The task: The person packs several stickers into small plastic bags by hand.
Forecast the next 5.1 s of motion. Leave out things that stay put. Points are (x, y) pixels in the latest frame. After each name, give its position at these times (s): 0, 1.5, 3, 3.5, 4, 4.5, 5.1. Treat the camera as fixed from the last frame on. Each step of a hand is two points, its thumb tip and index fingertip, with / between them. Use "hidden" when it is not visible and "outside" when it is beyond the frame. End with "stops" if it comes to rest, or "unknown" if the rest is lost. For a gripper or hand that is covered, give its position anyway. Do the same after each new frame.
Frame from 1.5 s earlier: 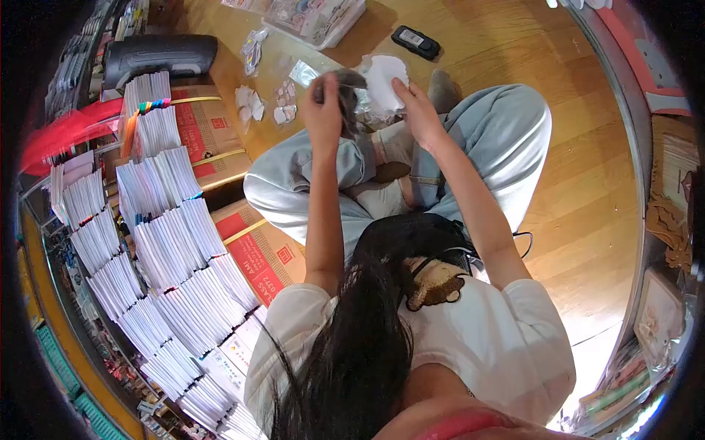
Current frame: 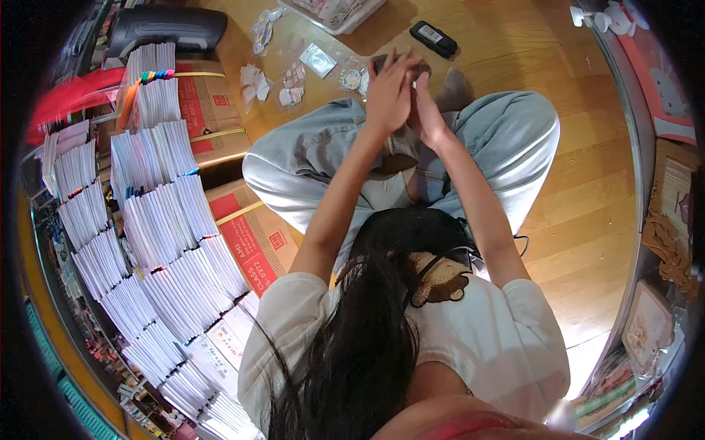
gray cleaning cloth: (399, 75) (293, 90) (440, 100) (328, 87) (343, 95) (338, 95) (360, 67)
bagged purple and green sticker: hidden (382, 85) (403, 77) hidden hidden hidden hidden
bagged sticker with dark purple figure: (317, 59) (317, 59) (313, 55) (346, 61) (339, 62) (349, 58) (349, 99)
left hand: (412, 76)/(418, 58) (255, 91)/(270, 79) (287, 65)/(304, 56) (310, 99)/(336, 81) (315, 97)/(330, 79) (315, 98)/(344, 75) (313, 102)/(342, 74)
right hand: (427, 73)/(395, 74) (363, 99)/(367, 61) (460, 75)/(451, 68) (330, 91)/(333, 76) (346, 99)/(338, 85) (346, 100)/(332, 86) (357, 71)/(346, 54)

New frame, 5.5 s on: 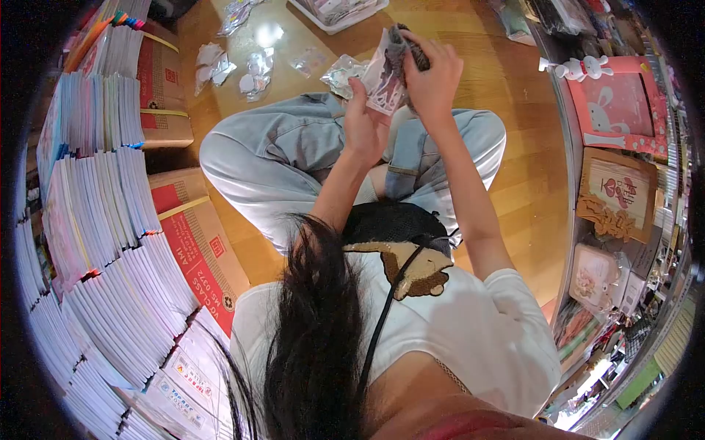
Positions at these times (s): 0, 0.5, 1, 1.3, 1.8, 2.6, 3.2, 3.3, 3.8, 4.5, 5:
gray cleaning cloth: (410, 55) (405, 53) (383, 61) (357, 89) (358, 62) (381, 54) (387, 38) (389, 29) (377, 49) (366, 73) (266, 62)
bagged sticker with dark purple figure: (384, 77) (383, 74) (372, 76) (356, 49) (390, 86) (399, 85) (382, 81) (393, 76) (377, 84) (360, 94) (353, 87)
left hand: (347, 75)/(381, 61) (347, 71)/(380, 58) (354, 66)/(382, 63) (319, 63)/(350, 59) (384, 102)/(389, 70) (373, 57)/(371, 33) (369, 44)/(371, 30) (380, 60)/(377, 42) (375, 70)/(376, 47) (333, 48)/(345, 58) (229, 53)/(247, 47)
right hand: (397, 57)/(397, 39) (400, 52)/(404, 35) (379, 59)/(381, 39) (359, 105)/(351, 83) (399, 61)/(381, 67) (389, 82)/(372, 70) (397, 79)/(378, 61) (404, 68)/(378, 56) (394, 72)/(366, 70) (364, 88)/(354, 89) (349, 105)/(347, 66)

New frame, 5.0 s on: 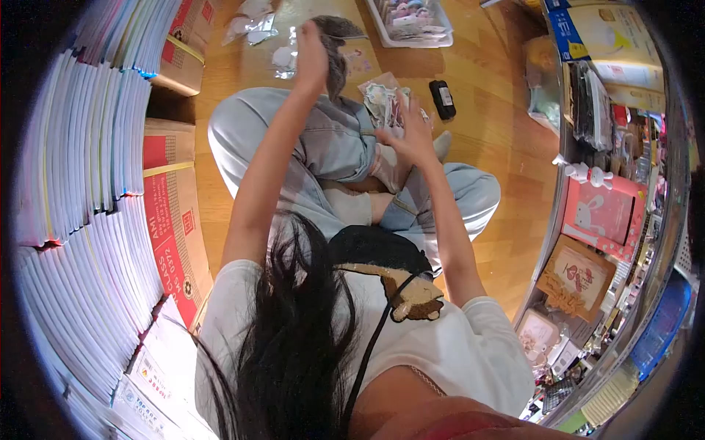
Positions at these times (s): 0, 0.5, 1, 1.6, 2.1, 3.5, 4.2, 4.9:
gray cleaning cloth: (334, 49) (424, 119) (434, 134) (464, 128) (447, 119) (438, 119) (390, 103) (391, 97)
bagged pale green scalloped sticker: (310, 38) (308, 35) (307, 33) (376, 72) (379, 71) (387, 78) (404, 86) (401, 83)
left hand: (306, 20)/(319, 23) (349, 59)/(331, 60) (320, 44)/(318, 44) (350, 60)/(365, 56) (362, 62)/(368, 49) (367, 67)/(375, 53) (378, 79)/(400, 73) (368, 81)/(398, 84)
right hand: (386, 129)/(402, 92) (427, 117)/(431, 111) (440, 132)/(440, 127) (483, 128)/(484, 117) (452, 114)/(465, 104) (439, 116)/(453, 106) (387, 103)/(399, 88) (385, 103)/(394, 81)

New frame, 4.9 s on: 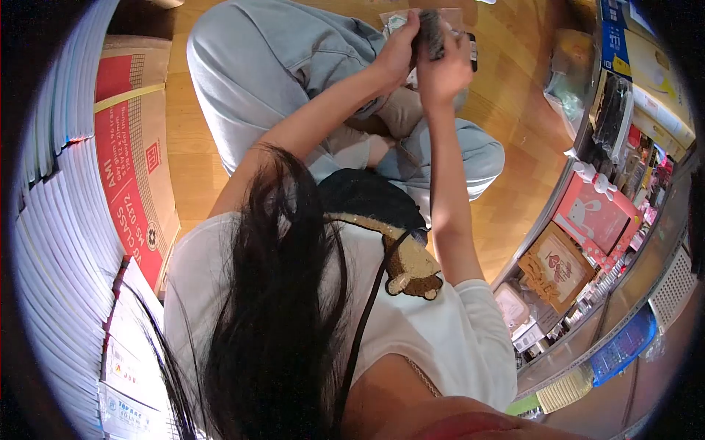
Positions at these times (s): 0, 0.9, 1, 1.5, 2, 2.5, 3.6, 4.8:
gray cleaning cloth: (430, 35) (435, 43) (447, 29) (453, 29) (409, 46) (417, 40) (437, 45) (466, 36)
bagged pale green scalloped sticker: (445, 24) (435, 26) (429, 39) (428, 35) (427, 27) (435, 25) (421, 31) (442, 43)
left hand: (408, 10)/(440, 24) (395, 5)/(436, 18) (405, 11)/(440, 21) (408, 9)/(441, 20) (396, 7)/(431, 16) (400, 11)/(429, 21) (411, 21)/(432, 41) (426, 28)/(443, 43)
right hand: (420, 40)/(439, 20) (428, 48)/(438, 30) (433, 36)/(445, 23) (436, 34)/(457, 22) (400, 53)/(414, 38) (414, 49)/(429, 33) (423, 48)/(434, 47) (456, 36)/(470, 34)

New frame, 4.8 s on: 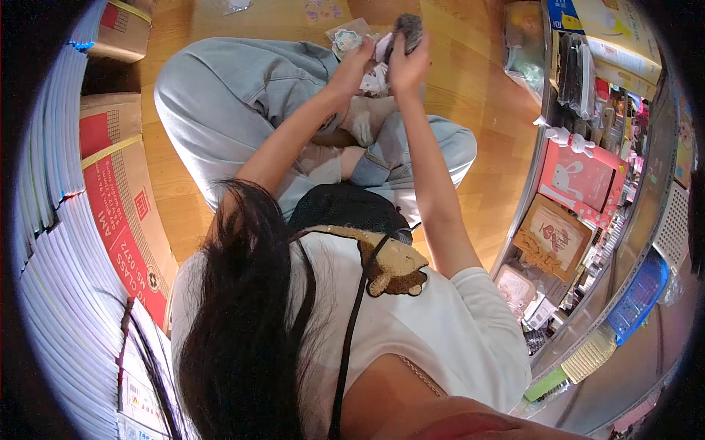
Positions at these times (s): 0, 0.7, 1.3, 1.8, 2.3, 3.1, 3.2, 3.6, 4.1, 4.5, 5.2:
gray cleaning cloth: (407, 33) (390, 67) (396, 61) (373, 45) (378, 50) (389, 64) (386, 62) (385, 70) (303, 20) (400, 71) (388, 96)
bagged pale green scalloped sticker: (384, 46) (407, 71) (404, 70) (380, 57) (389, 62) (403, 71) (409, 53) (399, 64) (382, 63) stops
left hand: (365, 35)/(387, 46) (402, 82)/(408, 40) (391, 43)/(397, 28) (369, 42)/(373, 28) (376, 44)/(377, 34) (398, 62)/(411, 45) (395, 59)/(409, 41) (380, 65)/(392, 50) (297, 10)/outside (398, 77)/(409, 51) outside
right hand: (396, 36)/(410, 30) (427, 64)/(401, 56) (404, 61)/(393, 50) (394, 59)/(384, 41) (389, 62)/(375, 50) (429, 54)/(400, 38) (419, 59)/(392, 45) (421, 66)/(408, 51) (403, 60)/(424, 45) (412, 60)/(400, 52) (389, 88)/(399, 81)

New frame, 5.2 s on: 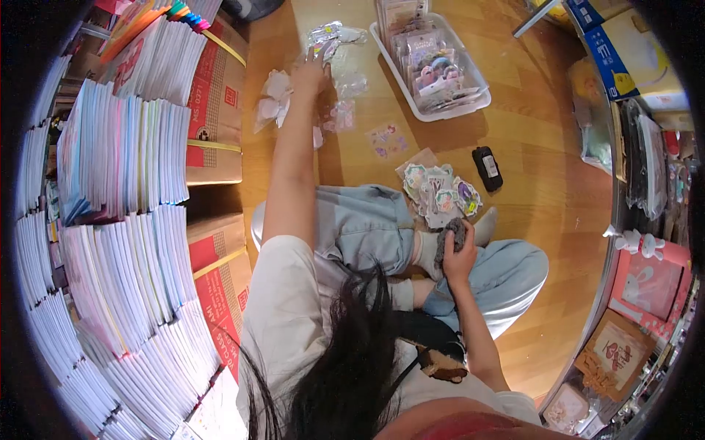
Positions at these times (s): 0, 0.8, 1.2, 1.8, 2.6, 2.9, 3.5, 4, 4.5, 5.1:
gray cleaning cloth: (451, 239) (450, 237) (451, 237) (450, 236) (454, 240) (485, 250) (495, 250) (482, 251) (477, 252) (466, 271)
bagged purple and pink sticker: (322, 46) (333, 121) stops
small bagged white sticker: (352, 35) (352, 35) (350, 37) (352, 97) stops
large bagged white-backed sticker: (327, 31) (327, 31) (327, 31) (331, 32) (333, 88) (414, 203) (484, 285) (483, 267) (469, 258) (480, 252)
left hand: (328, 65)/(319, 49) (330, 68)/(328, 75) (351, 57)/(350, 45) (332, 44)/(324, 28) (319, 81)/(334, 75) (399, 185)/(419, 158) (474, 278)/(483, 253) (463, 259)/(479, 246) (453, 248)/(469, 235) (456, 243)/(476, 237)
right hand: (451, 232)/(462, 221) (450, 230)/(458, 220) (450, 230)/(460, 220) (449, 230)/(459, 220) (454, 234)/(470, 222) (489, 250)/(497, 237) (496, 247)/(509, 236) (484, 247)/(494, 239) (471, 254)/(485, 245) (461, 271)/(478, 261)

